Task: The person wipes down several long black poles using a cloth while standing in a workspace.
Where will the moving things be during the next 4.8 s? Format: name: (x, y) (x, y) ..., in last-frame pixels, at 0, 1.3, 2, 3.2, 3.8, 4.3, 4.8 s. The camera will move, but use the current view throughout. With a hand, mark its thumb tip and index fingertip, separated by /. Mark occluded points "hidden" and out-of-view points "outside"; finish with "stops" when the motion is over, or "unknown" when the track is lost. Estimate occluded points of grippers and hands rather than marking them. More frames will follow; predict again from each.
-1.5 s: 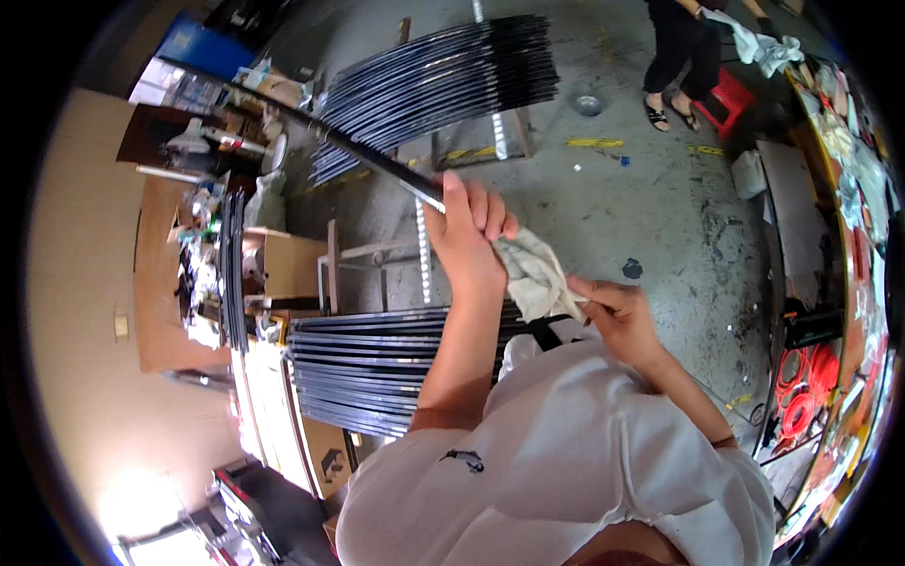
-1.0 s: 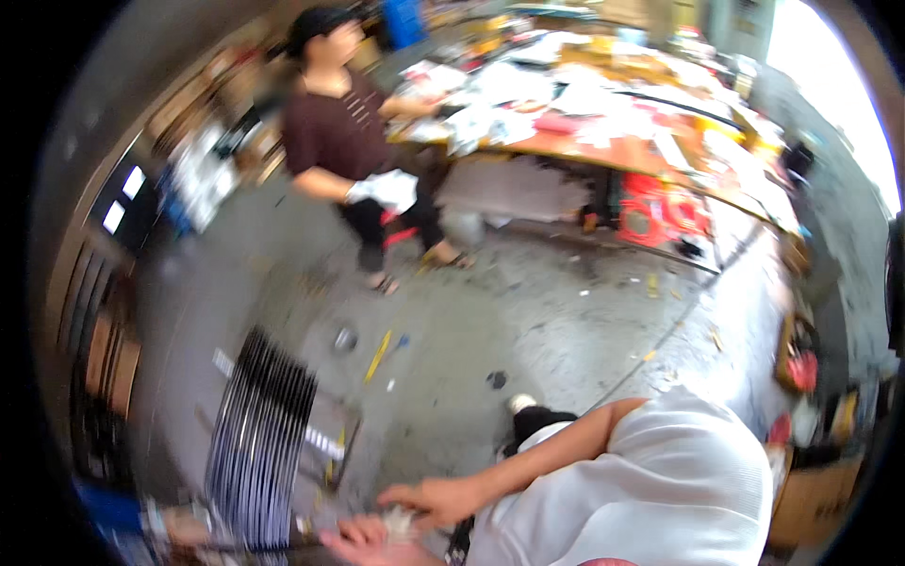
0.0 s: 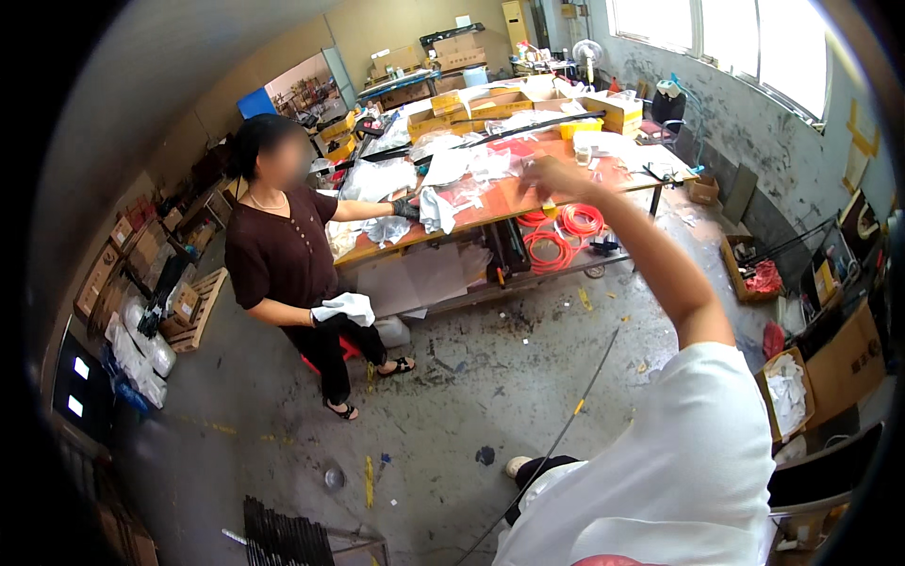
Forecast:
thin black rod with yellow band: (578, 406) (609, 378) (553, 412) (500, 546) outside outside outside
right hand: (535, 190)/(523, 195) (514, 562)/(526, 560) outside (523, 517)/(536, 505) outside (521, 547)/(506, 555) outside

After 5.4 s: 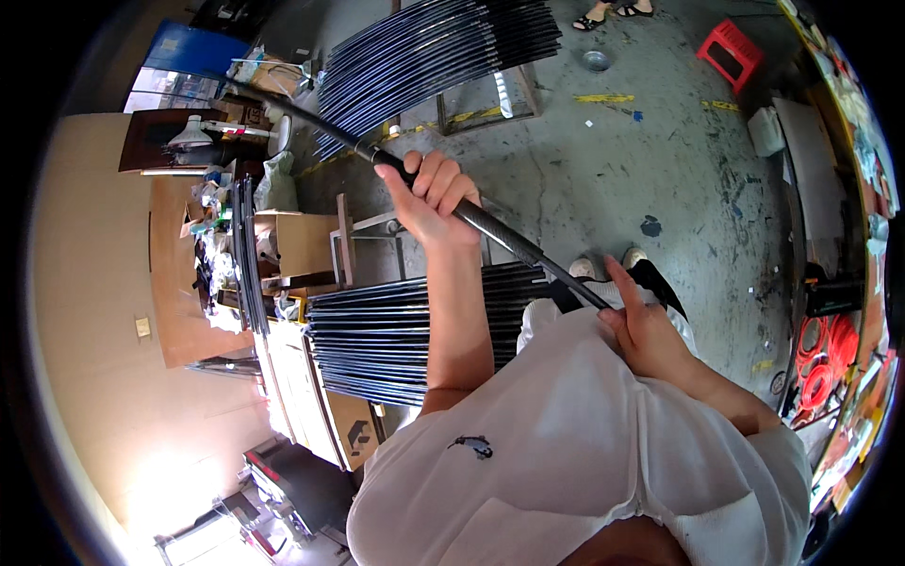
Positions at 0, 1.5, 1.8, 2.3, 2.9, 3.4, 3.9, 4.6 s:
thick black pole: (376, 154) (299, 213) (321, 209) (361, 204) (430, 135) (333, 154) (268, 121) (203, 298)
thin black rod with yellow band: (573, 284) (554, 281) (563, 291) (603, 298) (575, 247) (558, 219) (665, 277) (660, 185)
left hand: (375, 167)/(407, 173) (329, 221)/(355, 216) unknown
right hand: (600, 320)/(608, 279) (627, 323)/(604, 283) (627, 329)/(603, 285) (601, 307)/(591, 259) (653, 268)/(667, 267) (669, 286)/(673, 269) (671, 286)/(680, 288) (716, 323)/(723, 330)

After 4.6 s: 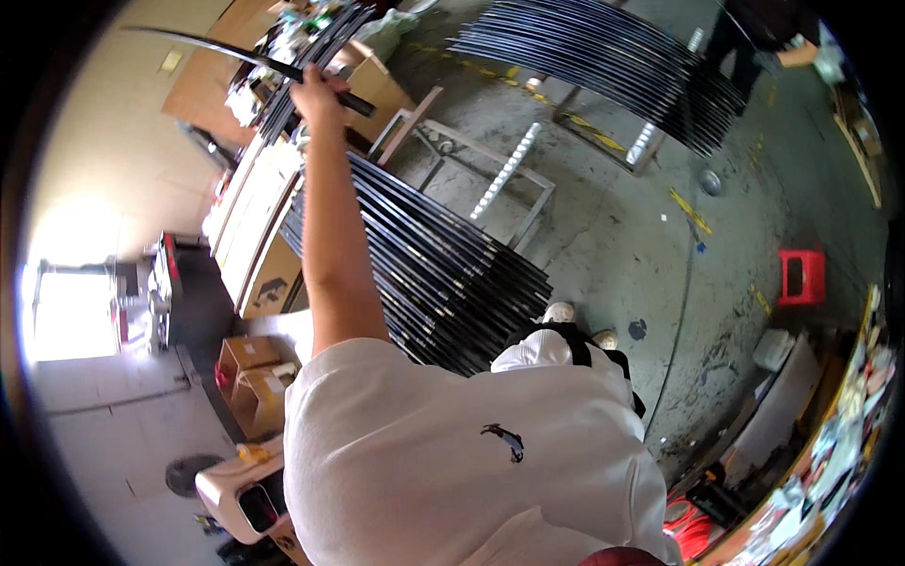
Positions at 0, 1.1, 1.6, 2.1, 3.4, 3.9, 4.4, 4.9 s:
thick black pole: (269, 62) (412, 251) hidden hidden hidden hidden hidden hidden
thin black rod with yellow band: (682, 311) (773, 299) (672, 414) (720, 450) outside (774, 560) outside (771, 559)
left hand: (317, 66)/(326, 76) (502, 304)/(484, 289) (484, 286)/(478, 299) (626, 316)/(633, 308) outside outside (751, 546)/(748, 547) (740, 528)/(739, 527)
right hand: (634, 441)/(634, 450) (661, 417)/(659, 432) (670, 404)/(652, 425) (741, 447)/(713, 454) outside outside outside outside

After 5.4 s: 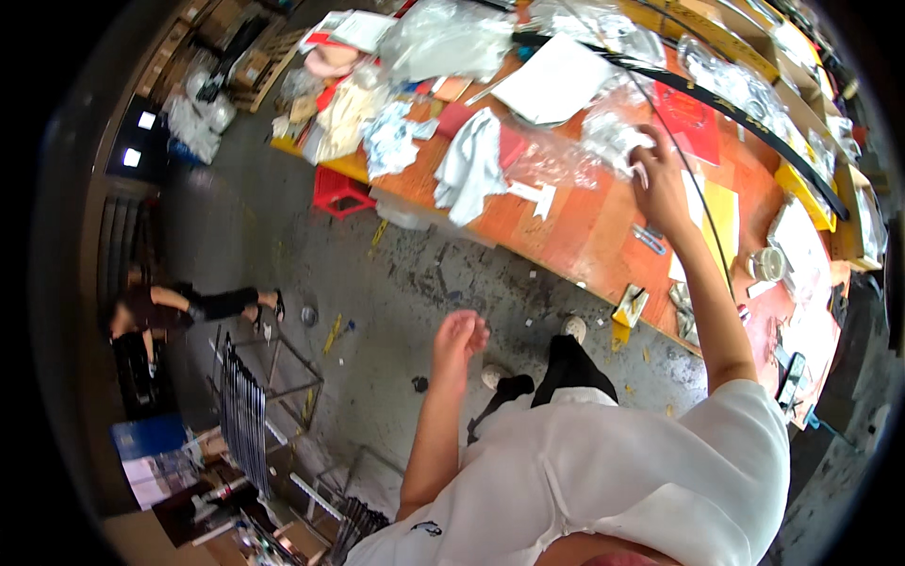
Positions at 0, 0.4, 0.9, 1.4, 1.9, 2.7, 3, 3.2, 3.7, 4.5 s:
left hand: (469, 322)/(471, 314) (351, 452)/(295, 394) (284, 496)/(257, 471) (293, 496)/(275, 494) (305, 462)/(286, 457) (249, 403)/(240, 401) (256, 415)/(249, 417) (247, 410)/(237, 406) (235, 417)/(233, 416) (246, 372)/(245, 366)
right hand: (646, 177)/(642, 166) (366, 423)/(349, 421) (305, 454)/(273, 467) (308, 474)/(294, 485) (325, 479)/(314, 486) (254, 406)/(252, 412) (247, 414)/(247, 418) (246, 409)/(246, 412) (228, 422)/(228, 426) (260, 358)/(262, 357)

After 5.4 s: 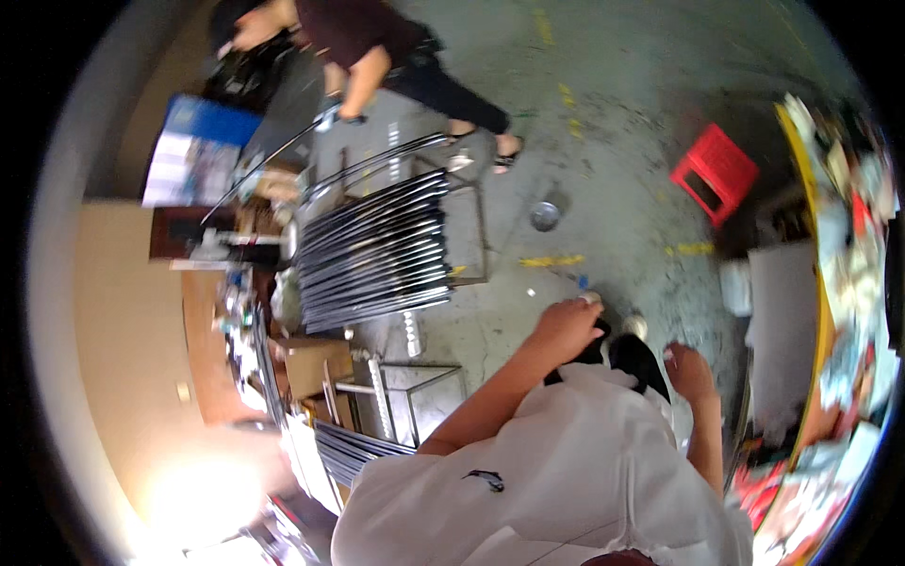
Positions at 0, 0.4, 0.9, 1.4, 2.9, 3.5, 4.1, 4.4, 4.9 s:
left hand: (595, 334)/(592, 316) (559, 328)/(549, 315) (555, 332)/(545, 318) (554, 333)/(545, 321) (550, 263)/(542, 254) (624, 167)/(611, 162) (566, 49)/(558, 50) (545, 24)/(538, 25) outside
right hand: (669, 358)/(670, 350) (664, 322)/(661, 313) (644, 334)/(640, 325) (647, 334)/(646, 326) (648, 247)/(647, 247) (701, 128)/(698, 128) (636, 40)/(636, 43) (621, 12)/(622, 15) outside

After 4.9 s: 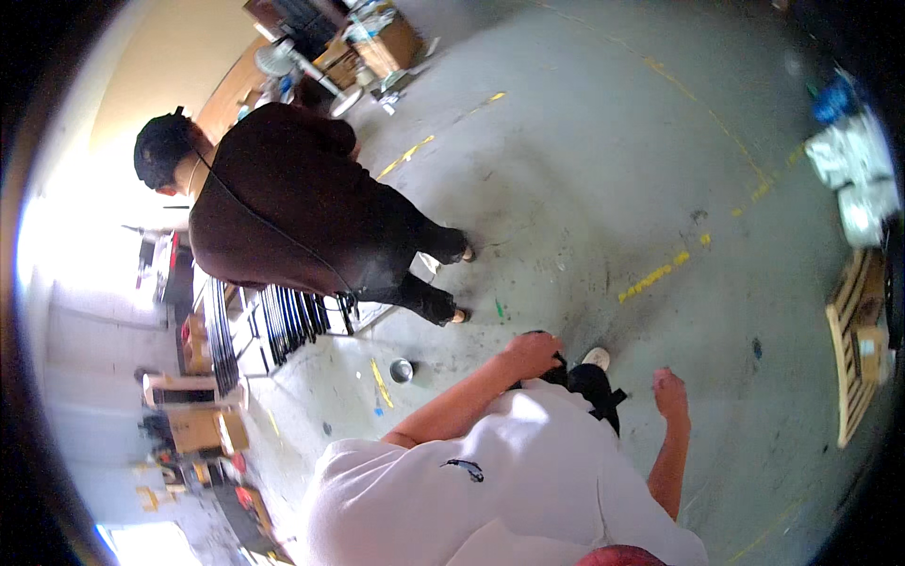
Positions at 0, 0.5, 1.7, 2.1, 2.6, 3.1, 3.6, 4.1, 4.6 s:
left hand: (553, 361)/(551, 348) (598, 281)/(589, 271) (582, 144)/(573, 148) (663, 198)/(662, 208) (702, 314)/(699, 323) (601, 403)/(599, 414) (522, 464)/(524, 467) (447, 564)/(448, 565) (388, 544)/(392, 546)
right hand: (657, 381)/(656, 377) (665, 282)/(664, 279) (586, 67)/(583, 69) (545, 151)/(541, 156) (601, 261)/(599, 268) (540, 352)/(538, 354) (454, 444)/(455, 444) (403, 486)/(404, 484) (355, 491)/(358, 490)

